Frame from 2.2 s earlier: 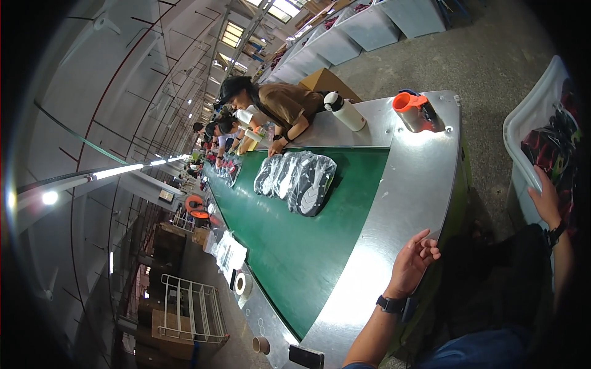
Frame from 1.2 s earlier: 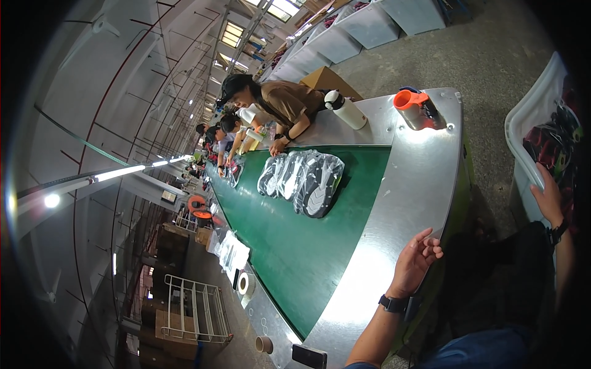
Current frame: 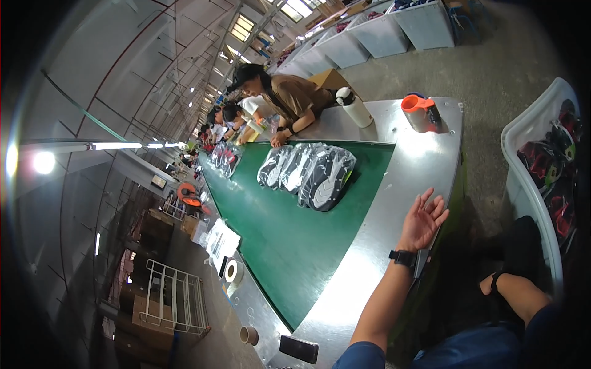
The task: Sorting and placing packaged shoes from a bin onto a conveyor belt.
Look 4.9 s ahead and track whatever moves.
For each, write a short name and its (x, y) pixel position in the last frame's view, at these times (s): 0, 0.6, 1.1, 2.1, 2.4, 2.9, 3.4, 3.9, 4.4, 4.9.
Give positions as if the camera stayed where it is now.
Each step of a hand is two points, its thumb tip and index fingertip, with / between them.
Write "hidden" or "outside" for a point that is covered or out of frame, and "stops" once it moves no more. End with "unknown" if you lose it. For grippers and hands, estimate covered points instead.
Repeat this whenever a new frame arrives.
bagged black and red shoes: (327, 177) (327, 177) (327, 177) (346, 180) (359, 194) (362, 195) (352, 187) (398, 207) (487, 290) (505, 268)
left hand: (410, 199)/(424, 192) (421, 198)/(439, 193) (419, 194)/(431, 187) (362, 206)/(346, 192) (360, 218)/(358, 213) (342, 215)/(354, 211) (330, 189)/(341, 181) (368, 203)/(382, 195) (440, 199)/(460, 199) (413, 236)/(436, 241)
right hand: (449, 291)/(452, 289) (487, 338)/(486, 338) (481, 270)/(480, 266) (503, 273)/(506, 262) (493, 278)/(496, 264) (487, 282)/(490, 267) (489, 287)/(493, 272) (502, 262)/(504, 247) (496, 242)/(491, 229) (532, 239)/(522, 244)

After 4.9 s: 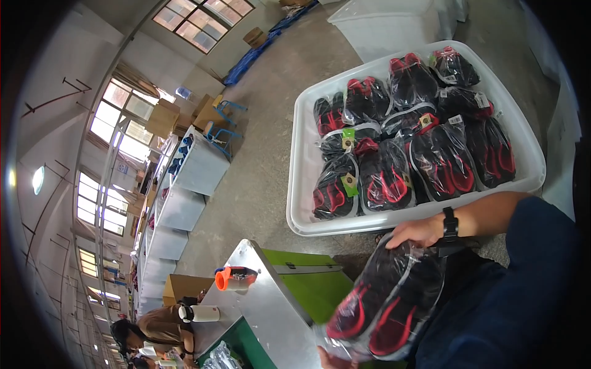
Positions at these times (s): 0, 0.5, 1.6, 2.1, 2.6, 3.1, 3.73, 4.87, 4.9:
bagged black and red shoes: (385, 300) (321, 109) (323, 107) (326, 103) (324, 105) (328, 106) stops
left hand: (313, 351)/(330, 335) (295, 361)/(300, 347) (301, 362)/(296, 352) (292, 368)/(295, 359) outside/(292, 364) outside/(293, 367) outside/(296, 368) (302, 354)/(300, 349) (304, 353)/(301, 348)
right hand: (387, 244)/(386, 254) (349, 97)/(343, 105) (340, 107)/(349, 106) (325, 129)/(315, 117) (330, 129)/(317, 122) (328, 98)/(329, 82) (329, 105)/(321, 91) (328, 205)/(318, 194) (333, 226)/(321, 216)

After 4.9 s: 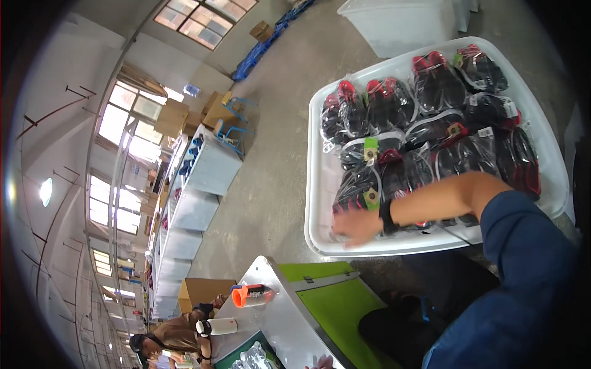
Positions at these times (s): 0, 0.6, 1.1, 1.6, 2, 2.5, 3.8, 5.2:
bagged black and red shoes: (259, 357) (259, 357) (268, 367) outside outside (353, 349) (522, 158) hidden
left hand: outside/(318, 363) outside/(308, 363) outside outside outside outside/(330, 361) (377, 318)/(388, 306) (297, 354)/(284, 350)
right hand: (351, 247)/(338, 235) (363, 270)/(352, 258) (371, 267)/(362, 255) (369, 267)/(361, 253) unknown

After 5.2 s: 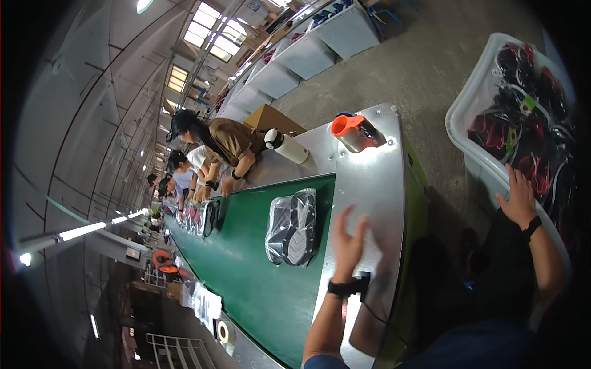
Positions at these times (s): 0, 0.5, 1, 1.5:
bagged black and red shoes: (292, 228) (304, 228) (328, 236) (321, 239)
left hand: (363, 219)/(351, 206) (329, 238)/(306, 232) (296, 275)/(326, 258) (293, 272)/(304, 252)

